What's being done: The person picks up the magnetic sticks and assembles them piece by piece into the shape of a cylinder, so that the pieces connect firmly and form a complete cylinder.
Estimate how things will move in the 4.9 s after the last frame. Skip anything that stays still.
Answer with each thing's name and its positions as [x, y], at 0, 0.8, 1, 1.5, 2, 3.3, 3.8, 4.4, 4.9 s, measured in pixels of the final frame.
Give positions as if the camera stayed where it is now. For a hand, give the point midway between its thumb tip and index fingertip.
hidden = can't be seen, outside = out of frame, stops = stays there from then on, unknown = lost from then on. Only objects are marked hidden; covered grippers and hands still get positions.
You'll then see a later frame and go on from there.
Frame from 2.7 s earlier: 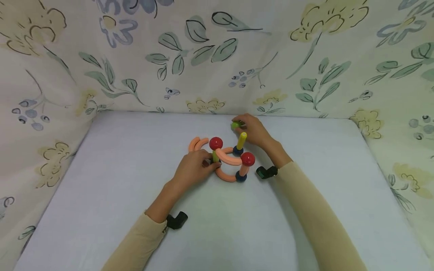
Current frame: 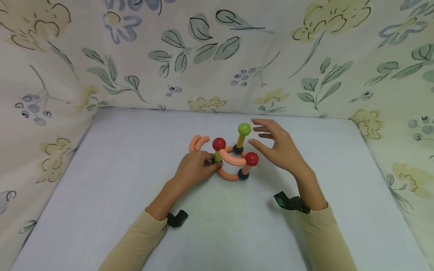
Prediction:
left hand: [219, 165] [220, 165] [220, 165] [220, 165] [221, 166] [207, 145] [194, 133] [195, 138] [194, 137]
right hand: [250, 134] [243, 177] [242, 177] [245, 175] [248, 172] [250, 167] stops

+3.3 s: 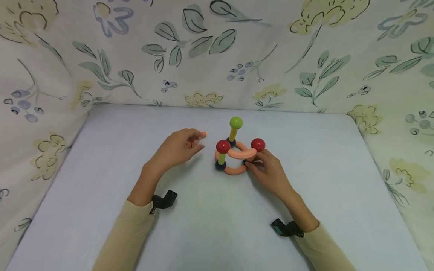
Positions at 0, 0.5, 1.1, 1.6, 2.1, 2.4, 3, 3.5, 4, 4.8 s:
curved peach magnetic stick: [190, 137] [190, 137] [191, 136] [191, 135] [189, 132] [195, 127] [218, 126] [220, 128] stops
left hand: [203, 141] [190, 129] [191, 135] [190, 133] [191, 131] [200, 125] [222, 124] [222, 124] [223, 123] [224, 133]

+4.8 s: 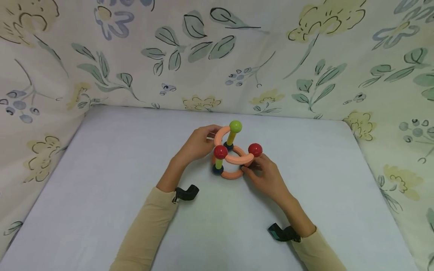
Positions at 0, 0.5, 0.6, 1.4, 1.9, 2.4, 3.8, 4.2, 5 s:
magnetic stick and ball structure: [233, 156] [234, 156] [234, 156] [233, 156] [233, 161] [233, 160] [238, 148] stops
green magnetic ball: [235, 126] [236, 126] [235, 127] [223, 131] [219, 137] [218, 138] [223, 144] stops
curved peach magnetic stick: [220, 133] [220, 133] [220, 133] [217, 148] [219, 156] [219, 157] [239, 155] stops
left hand: [222, 137] [231, 145] [231, 146] [221, 150] [219, 157] [220, 157] [222, 162] stops
right hand: [244, 168] [246, 168] [246, 167] [245, 159] [249, 162] [232, 183] [247, 162] stops

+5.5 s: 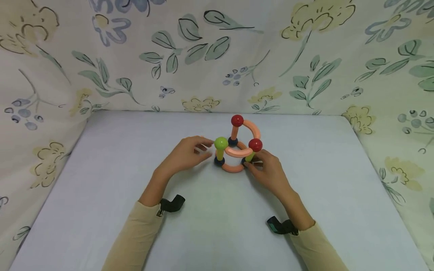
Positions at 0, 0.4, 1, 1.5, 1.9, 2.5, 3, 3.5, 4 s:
curved peach magnetic stick: [197, 140] [197, 140] [197, 144] [198, 140] [210, 127] [220, 126] stops
left hand: [212, 150] [200, 137] [198, 142] [200, 140] [213, 125] [223, 123] [223, 123] [220, 126] [219, 160]

